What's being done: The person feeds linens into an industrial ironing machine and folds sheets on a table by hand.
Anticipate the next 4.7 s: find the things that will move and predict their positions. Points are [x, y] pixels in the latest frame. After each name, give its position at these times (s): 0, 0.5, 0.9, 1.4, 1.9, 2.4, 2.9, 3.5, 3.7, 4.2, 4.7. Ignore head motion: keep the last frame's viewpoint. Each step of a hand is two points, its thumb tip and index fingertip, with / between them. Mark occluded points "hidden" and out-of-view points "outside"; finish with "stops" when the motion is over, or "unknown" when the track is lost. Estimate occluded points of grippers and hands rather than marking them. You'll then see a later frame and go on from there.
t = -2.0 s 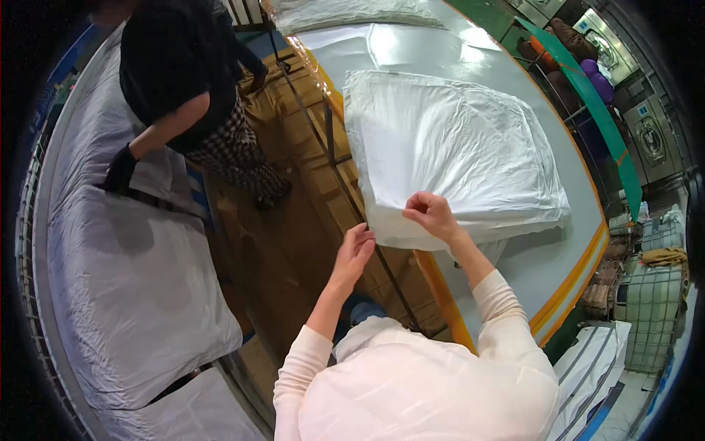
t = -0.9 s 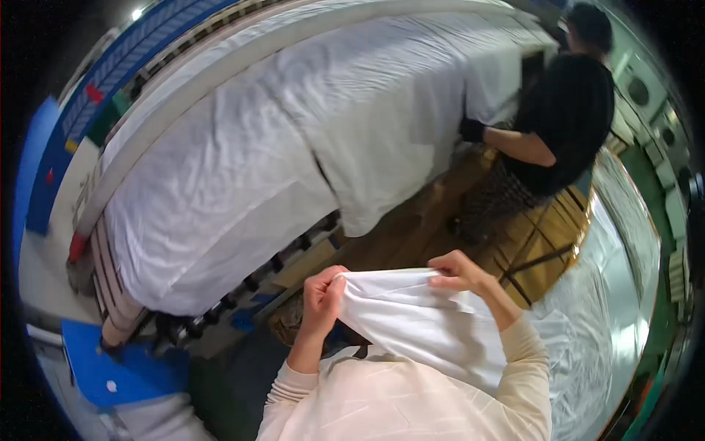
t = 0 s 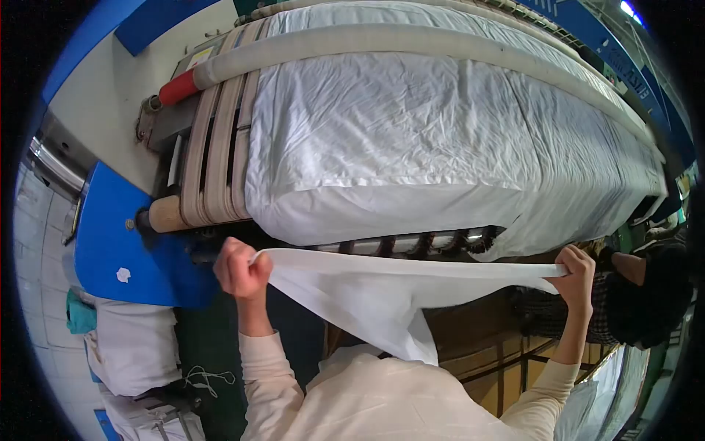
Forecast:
white pillowcase: [380, 295] [405, 273] [398, 238] [410, 233] [415, 227] stops
white pillowcase: outside outside outside outside outside outside outside [535, 430] [509, 400] [502, 357] [538, 326]
left hand: [261, 248]/[252, 254] [238, 259]/[232, 263] [232, 197]/[231, 179] [332, 231]/[329, 180] [415, 278]/[412, 254] [532, 404]/[536, 405] [544, 429]/[537, 432] [557, 399]/[552, 397] [537, 354]/[530, 354] [527, 314]/[529, 314] [547, 269]/[543, 274]
right hand: [541, 274]/[561, 268] [551, 229]/[560, 247] [542, 171]/[548, 171] [476, 212]/[505, 181] [532, 412]/[540, 414] [543, 434]/[541, 433] [538, 434]/[541, 433] [552, 388]/[542, 377] [543, 382]/[544, 369] [571, 350]/[582, 344] [618, 311]/[629, 311]

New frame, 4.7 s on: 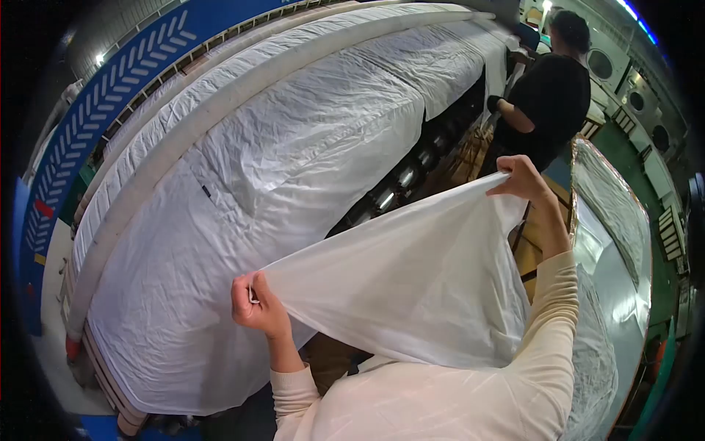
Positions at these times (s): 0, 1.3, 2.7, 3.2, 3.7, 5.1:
white pillowcase: [419, 281] [408, 232] [378, 232] stops
white pillowcase: [593, 353] [593, 353] [593, 353] [593, 353] [572, 399] [447, 423]
left hand: [254, 270]/[257, 278] [325, 299]/[312, 316] [388, 322]/[376, 291] [420, 407]/[417, 404] [491, 408]/[490, 408] outside
right hand: [492, 190]/[510, 175] [482, 104]/[490, 116] [481, 343]/[482, 340] [529, 403]/[537, 400] [552, 395]/[550, 395] [457, 416]/[459, 399]

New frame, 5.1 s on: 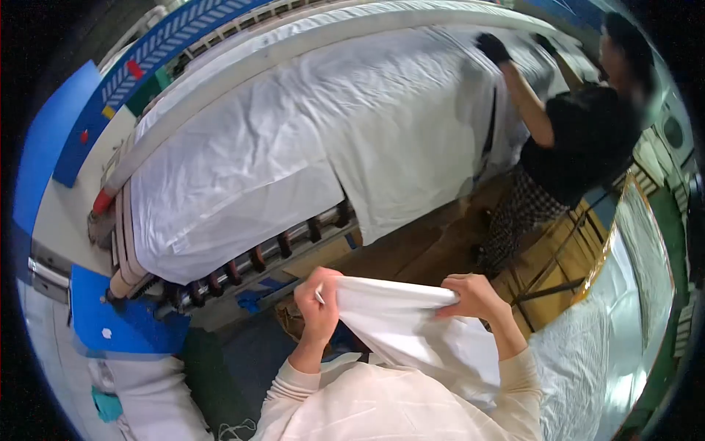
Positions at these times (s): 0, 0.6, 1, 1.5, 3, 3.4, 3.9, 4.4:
white pillowcase: [424, 331] [295, 278] [253, 238] [241, 243] [237, 244] [238, 220] [247, 203] [249, 202]
left hand: [331, 274]/[337, 279] [147, 263]/[153, 247] [142, 248]/[153, 235] [150, 229]/[153, 217] [125, 252]/[127, 256] [132, 228]/[127, 225] [173, 221]/[164, 202] unknown
right hand: [439, 312]/[447, 290] [382, 202]/[364, 197] [300, 176]/[288, 173] [226, 200]/[219, 198] [298, 134]/[308, 137] [295, 123]/[307, 117] [262, 157]/[270, 135] unknown

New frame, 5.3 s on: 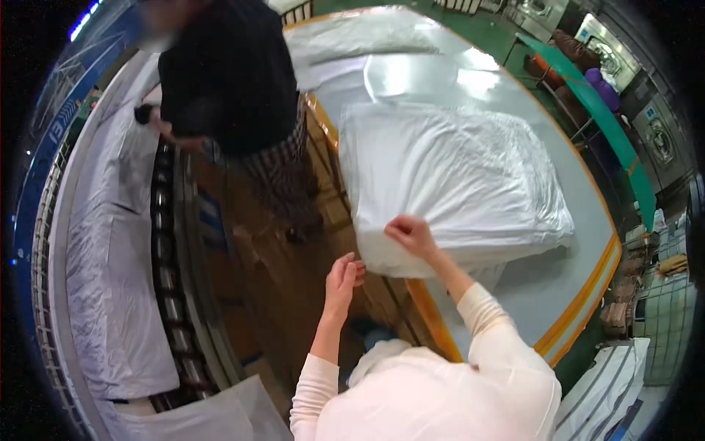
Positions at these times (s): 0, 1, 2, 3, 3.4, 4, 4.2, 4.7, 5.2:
white pillowcase: [457, 182] [264, 412] [245, 435] [188, 327] [173, 325] [168, 326] [170, 316] [171, 302] [171, 302]
left hand: [353, 262]/[357, 256] outside outside outside [140, 409]/[139, 410] [131, 400]/[120, 405] [150, 371]/[128, 371] [187, 412]/[166, 420] outside
right hand: [387, 231]/[390, 231] [234, 419]/[224, 403] [248, 395]/[239, 389] [131, 193]/[125, 195] [102, 219]/[98, 216] [127, 328]/[107, 322] [132, 343]/[117, 335] [162, 394]/[145, 390] outside

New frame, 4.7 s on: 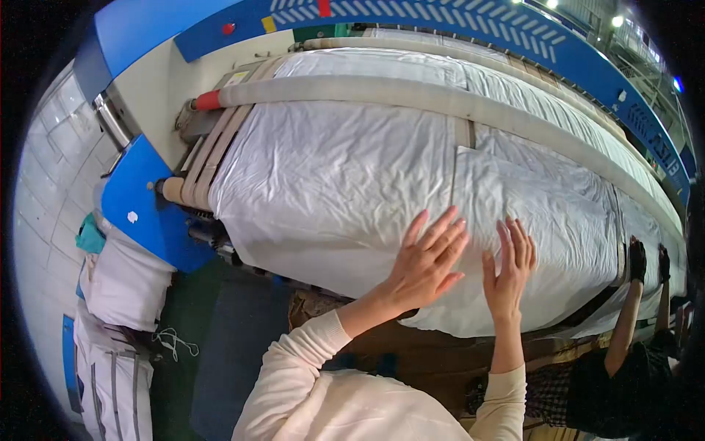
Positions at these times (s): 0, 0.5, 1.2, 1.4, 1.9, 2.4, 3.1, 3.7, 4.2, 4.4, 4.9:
white pillowcase: outside outside outside outside outside outside outside outside [320, 351] [298, 333] [294, 342]
left hand: [460, 273]/[467, 234] [210, 226]/[207, 222] [226, 252]/[224, 252] [272, 299]/[266, 301] [393, 399]/[379, 397] [390, 433]/[377, 431] outside [315, 362]/[322, 342] [227, 344]/[238, 348] [197, 327]/[211, 330] [188, 270]/[196, 270]
right hand: [491, 248]/[503, 223] [400, 260]/[412, 234] [377, 334]/[394, 322] [399, 421]/[413, 420] outside outside outside outside/[363, 440] [322, 402]/[336, 391] [336, 397]/[353, 386] [376, 403]/[380, 397]

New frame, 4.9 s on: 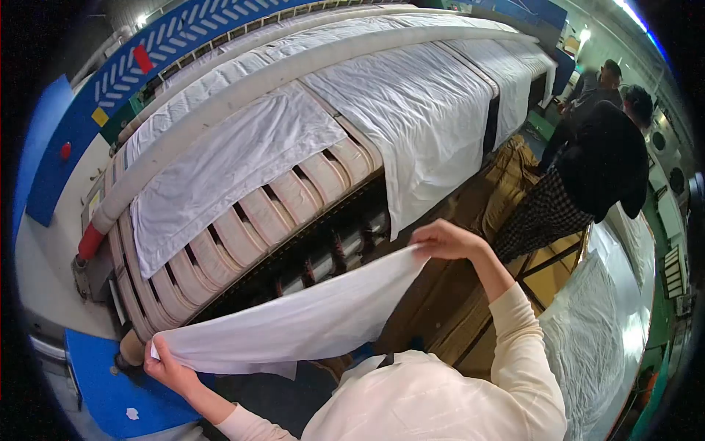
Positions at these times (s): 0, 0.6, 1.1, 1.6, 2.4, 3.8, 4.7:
white pillowcase: [303, 320] [267, 245] [272, 225] [401, 234] stops
white pillowcase: [582, 342] [582, 342] [582, 342] [582, 342] [582, 342] [587, 356] [568, 346]
left hand: [151, 336]/[160, 334] [134, 257]/[127, 259] [188, 258]/[173, 233] [389, 206]/[381, 183] [413, 150]/[420, 133] [469, 267]/[471, 259] [548, 299]/[542, 304]
right hand: [417, 252]/[413, 249] [324, 120]/[326, 99] [330, 175]/[329, 155] [475, 137]/[475, 127] [498, 119]/[505, 109] [575, 325]/[574, 324] [546, 309]/[547, 303]

